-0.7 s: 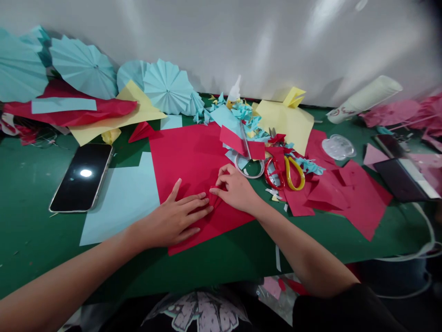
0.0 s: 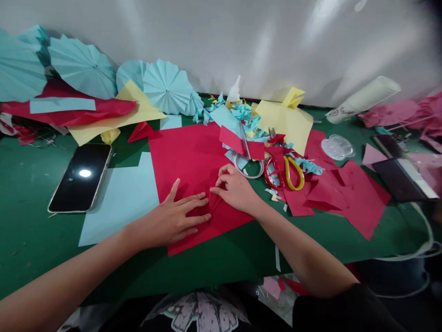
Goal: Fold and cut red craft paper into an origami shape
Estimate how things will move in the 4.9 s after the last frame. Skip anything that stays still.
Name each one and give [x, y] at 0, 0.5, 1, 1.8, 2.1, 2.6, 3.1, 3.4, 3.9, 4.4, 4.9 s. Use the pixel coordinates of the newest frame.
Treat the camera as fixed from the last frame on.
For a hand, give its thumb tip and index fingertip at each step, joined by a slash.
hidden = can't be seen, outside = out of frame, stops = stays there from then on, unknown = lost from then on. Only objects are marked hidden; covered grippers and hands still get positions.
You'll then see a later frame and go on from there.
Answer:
left hand: [197, 227]/[212, 219] [199, 228]/[212, 219] [200, 228]/[212, 220] [199, 227]/[212, 220] [200, 228]/[211, 220] [204, 230]/[212, 220] [206, 232]/[218, 209] [205, 236]/[218, 211] [199, 239]/[216, 218] [197, 244]/[216, 222] [200, 230]/[213, 212]
right hand: [210, 188]/[217, 190] [208, 197]/[217, 191] [212, 186]/[217, 189] [215, 183]/[219, 186] [215, 182]/[218, 185] [216, 183]/[219, 185] [215, 190]/[219, 187] [210, 195]/[219, 182] [218, 182]/[223, 180] [218, 185]/[214, 182] [215, 192]/[206, 197]

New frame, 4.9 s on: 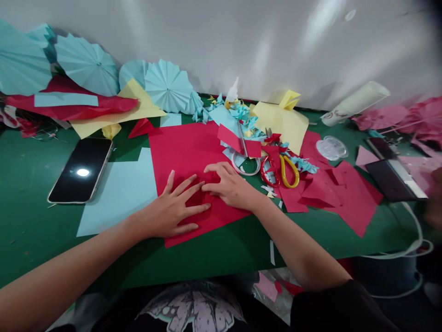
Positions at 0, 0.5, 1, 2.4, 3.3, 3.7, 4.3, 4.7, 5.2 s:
left hand: [197, 224]/[211, 207] [198, 216]/[201, 206] [196, 214]/[204, 203] [193, 210]/[196, 205] [193, 211]/[198, 205] [193, 209]/[201, 204] [194, 209]/[207, 199] stops
right hand: [213, 187]/[203, 191] [208, 194]/[212, 194] [206, 195]/[207, 195] [217, 196]/[215, 199] [211, 198]/[212, 181] [213, 191]/[206, 181] [214, 191]/[206, 183] [217, 182]/[210, 182] [212, 184]/[214, 173]

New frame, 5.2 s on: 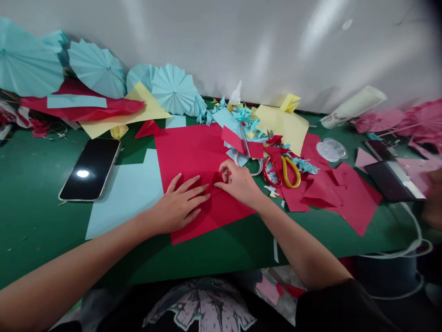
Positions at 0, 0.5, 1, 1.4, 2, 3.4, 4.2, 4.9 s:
left hand: [200, 207]/[210, 197] [200, 209]/[210, 198] [201, 209]/[210, 198] [202, 208]/[210, 197] [201, 209]/[211, 199] [197, 207]/[206, 207] [198, 206]/[206, 202] [199, 208]/[207, 203]
right hand: [217, 183]/[219, 173] [211, 177]/[216, 179] [208, 176]/[213, 179] [208, 176]/[215, 181] [211, 178]/[215, 180] [213, 180]/[218, 182] [214, 181]/[220, 182] [211, 184]/[220, 183]

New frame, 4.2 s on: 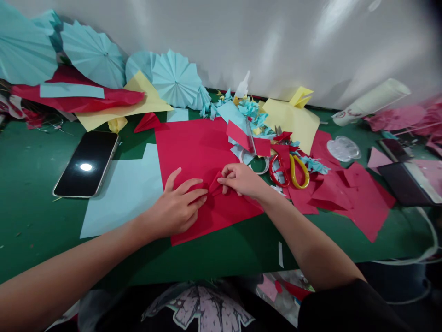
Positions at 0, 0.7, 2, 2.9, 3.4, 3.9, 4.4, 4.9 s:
right hand: [217, 179]/[223, 181] [213, 182]/[224, 181] [228, 186]/[210, 183] [229, 186]/[213, 186] [222, 179]/[221, 176] [218, 184]/[217, 181] [216, 180]/[215, 181] [212, 181]/[218, 178]

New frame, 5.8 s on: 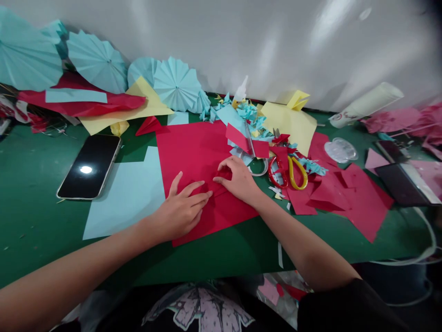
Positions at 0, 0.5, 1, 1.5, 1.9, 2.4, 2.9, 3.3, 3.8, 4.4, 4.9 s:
right hand: [211, 176]/[219, 172] [218, 174]/[219, 174] [221, 186]/[218, 184] [218, 180]/[218, 181] [215, 176]/[219, 172] [219, 187]/[220, 182] [213, 179]/[218, 174] [217, 179]/[209, 183] [218, 189]/[211, 177] [216, 190]/[209, 174] [224, 188]/[220, 174]

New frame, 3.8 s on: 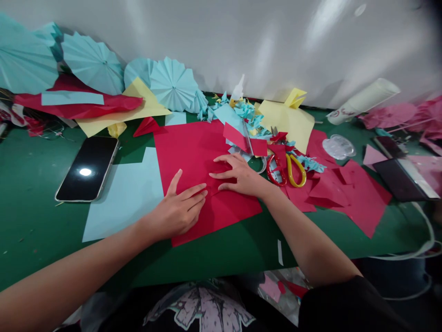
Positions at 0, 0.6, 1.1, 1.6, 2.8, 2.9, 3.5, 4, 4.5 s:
right hand: [217, 188]/[210, 176] [215, 189]/[207, 174] [223, 187]/[218, 173] [219, 188]/[224, 181] [217, 181]/[222, 185] stops

